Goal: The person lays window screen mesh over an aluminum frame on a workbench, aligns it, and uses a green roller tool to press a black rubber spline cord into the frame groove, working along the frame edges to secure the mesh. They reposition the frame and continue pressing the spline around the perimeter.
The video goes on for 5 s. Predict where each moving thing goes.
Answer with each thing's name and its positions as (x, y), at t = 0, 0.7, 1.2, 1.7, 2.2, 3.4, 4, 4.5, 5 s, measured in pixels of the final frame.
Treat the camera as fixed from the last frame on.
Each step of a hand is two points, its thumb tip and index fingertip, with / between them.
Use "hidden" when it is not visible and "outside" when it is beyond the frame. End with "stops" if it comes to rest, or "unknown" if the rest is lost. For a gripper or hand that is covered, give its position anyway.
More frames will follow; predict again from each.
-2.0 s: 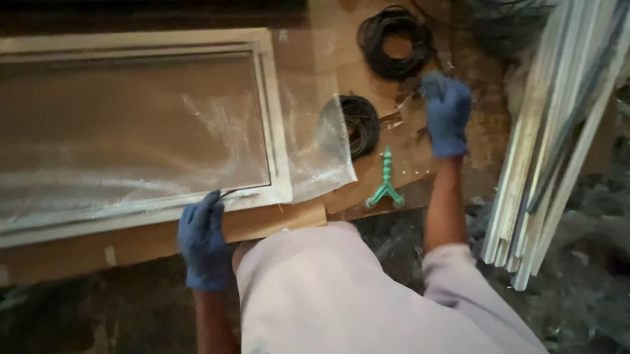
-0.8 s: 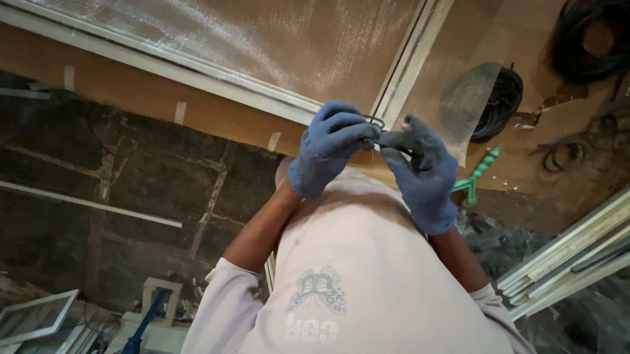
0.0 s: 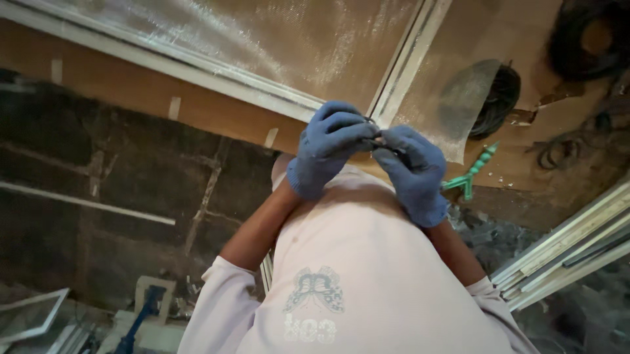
green spline roller tool: (471, 173) (471, 173) (471, 173) (471, 173) (471, 173) (471, 173) (467, 172) (479, 172) (365, 127)
short black spline cord: (370, 122) (352, 109) (335, 109) (333, 110) (346, 114) (302, 106) (300, 105) (292, 118) (276, 92)
small loose loop of black spline cord: (374, 136) (361, 116) (359, 123) (362, 129) (359, 117) hidden (536, 114) stops
left hand: (370, 146)/(371, 129) (340, 100)/(348, 98) (352, 145)/(357, 140) (328, 145)/(336, 134) (360, 144)/(359, 121) (262, 97)/(252, 90) (253, 88)/(244, 82) (251, 113)/(257, 113) (235, 49)/(222, 51)
right hand: (380, 153)/(382, 139) (395, 119)/(381, 107) (376, 122)/(367, 103) (388, 116)/(391, 90) (366, 105)/(376, 77) (591, 141)/(621, 126) (440, 180)/(461, 180) (447, 190)/(452, 166) (353, 125)/(358, 111)

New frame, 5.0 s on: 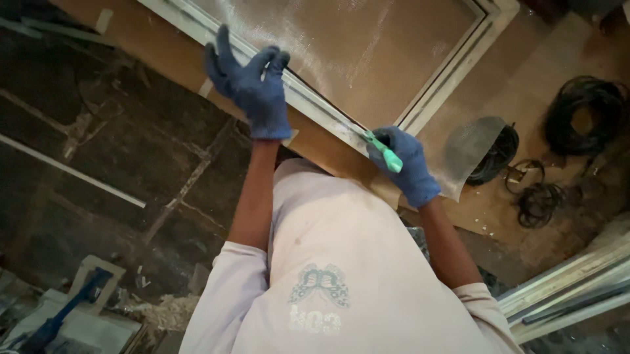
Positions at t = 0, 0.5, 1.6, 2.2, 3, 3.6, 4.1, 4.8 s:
green spline roller tool: (383, 150) (394, 133) (373, 100) (366, 85) (334, 57) (328, 49) (290, 17) (264, 0)
short black spline cord: (320, 97) (346, 125) (337, 147) (338, 146) (343, 142) (337, 151) stops
left hand: (290, 51)/(276, 49) (329, 153)/(331, 152) (322, 111)/(321, 122) (324, 112)/(324, 127) (308, 105)/(322, 132) (262, 80)/(275, 99) (271, 86)/(278, 102) (277, 77)/(280, 102)
right hand: (369, 147)/(376, 136) (374, 134)/(376, 123) (366, 118)/(366, 109) (353, 114)/(351, 107) (331, 97)/(336, 96) (319, 92)/(322, 83) (292, 70)/(300, 71) (272, 52)/(286, 54)

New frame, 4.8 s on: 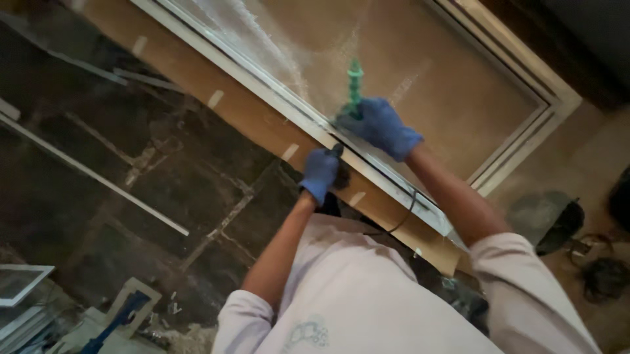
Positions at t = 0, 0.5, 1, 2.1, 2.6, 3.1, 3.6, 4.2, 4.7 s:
green spline roller tool: (353, 94) (380, 105) (456, 210) (445, 224) (449, 234) (447, 235) (444, 232) (403, 195) (366, 158)
short black spline cord: (403, 220) (403, 220) (422, 200) (382, 167) (373, 166) (365, 164) (363, 167) (352, 155) (340, 142)
left hand: (344, 142)/(343, 163) (343, 132)/(341, 148) (407, 227)/(419, 217) (345, 127)/(336, 133) (318, 130)/(314, 131) (306, 121)/(302, 119) (307, 123)/(301, 120) (315, 128)/(309, 132) (324, 125)/(319, 127)
right hand: (343, 123)/(354, 124) (366, 134)/(373, 132) (439, 207)/(442, 202) (429, 214)/(435, 212) (431, 220)/(437, 218) (430, 222)/(436, 220) (429, 221)/(436, 219) (388, 187)/(396, 187) (350, 152)/(358, 151)

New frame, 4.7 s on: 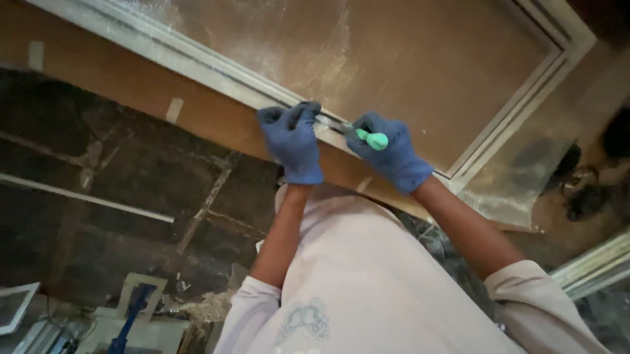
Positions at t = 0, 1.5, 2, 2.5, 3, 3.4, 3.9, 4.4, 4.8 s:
green spline roller tool: (367, 137) (360, 135) (359, 131) (361, 139) (356, 131) (373, 148) (367, 102) (354, 100) (356, 104)
short black spline cord: (335, 123) (328, 120) (332, 117) (328, 114) (318, 108) (329, 125) (367, 157) stops
left hand: (313, 106)/(307, 107) (313, 126)/(315, 134) (312, 115)/(313, 112) (303, 112)/(307, 106) (302, 108)/(305, 100) (314, 125)/(318, 115) (327, 154)/(332, 134) (325, 157)/(327, 149) (312, 128)/(314, 137)
right hand: (348, 132)/(357, 129) (342, 131)/(351, 128) (338, 128)/(349, 123) (341, 133)/(350, 130) (334, 123)/(344, 121) (351, 136)/(353, 137) (346, 123)/(344, 114) (333, 123)/(339, 123) (334, 124)/(340, 125)

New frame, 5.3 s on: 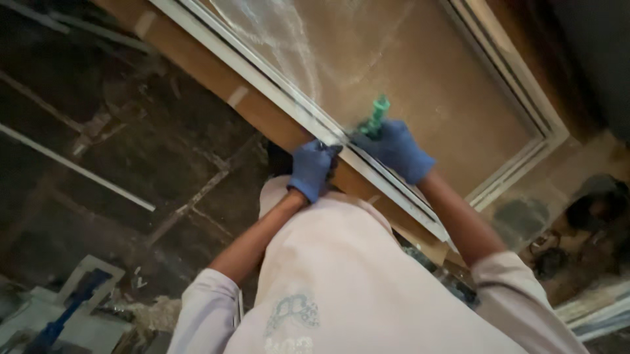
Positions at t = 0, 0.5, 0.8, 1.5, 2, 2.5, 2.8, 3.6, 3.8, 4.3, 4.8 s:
green spline roller tool: (374, 121) (389, 166) (371, 163) (372, 161) (369, 155) (367, 153) (361, 146) (357, 140) (361, 149) (432, 221) (470, 244)
left hand: (339, 147)/(333, 160) (338, 148)/(330, 162) (339, 151)/(334, 164) (340, 152)/(330, 160) (342, 151)/(331, 165) (344, 152)/(329, 165) (343, 150)/(333, 154) (342, 151)/(331, 156) (343, 152)/(331, 159) (332, 147)/(329, 159) (312, 135)/(310, 146)
right hand: (354, 135)/(356, 135) (372, 169)/(375, 160) (360, 160)/(365, 154) (355, 155)/(361, 151) (349, 151)/(360, 148) (350, 150)/(359, 148) (348, 148)/(358, 147) (341, 144)/(353, 142) (347, 150)/(358, 149) (424, 217)/(431, 217) (454, 232)/(457, 230)

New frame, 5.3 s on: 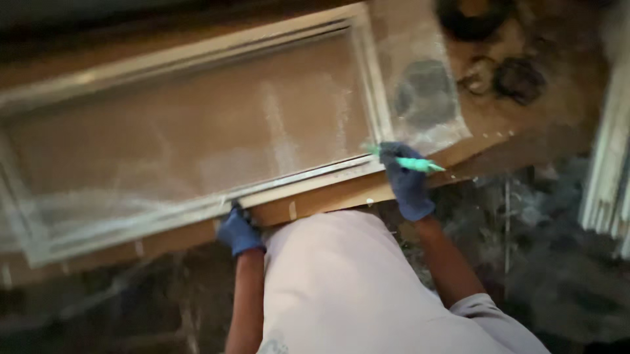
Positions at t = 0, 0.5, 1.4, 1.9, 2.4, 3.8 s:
green spline roller tool: (406, 161) (413, 201) (581, 81) (573, 122) (550, 125) (444, 113)
small loose loop of black spline cord: (479, 76) (479, 76) (479, 76) (513, 104) (531, 115) (409, 148)
small tangled bundle of black cord: (518, 80) (518, 80) (560, 54) (577, 84) stops
left hand: (234, 199)/(240, 210) (227, 197)/(234, 207) (445, 180)/(441, 181) (504, 100)/(492, 96) (508, 113)/(503, 109) (323, 234)/(321, 231)
right hand: (384, 153)/(383, 149) (407, 189)/(408, 180) (573, 75)/(586, 62) (563, 110)/(579, 105) (533, 122)/(527, 125) (427, 112)/(429, 115)

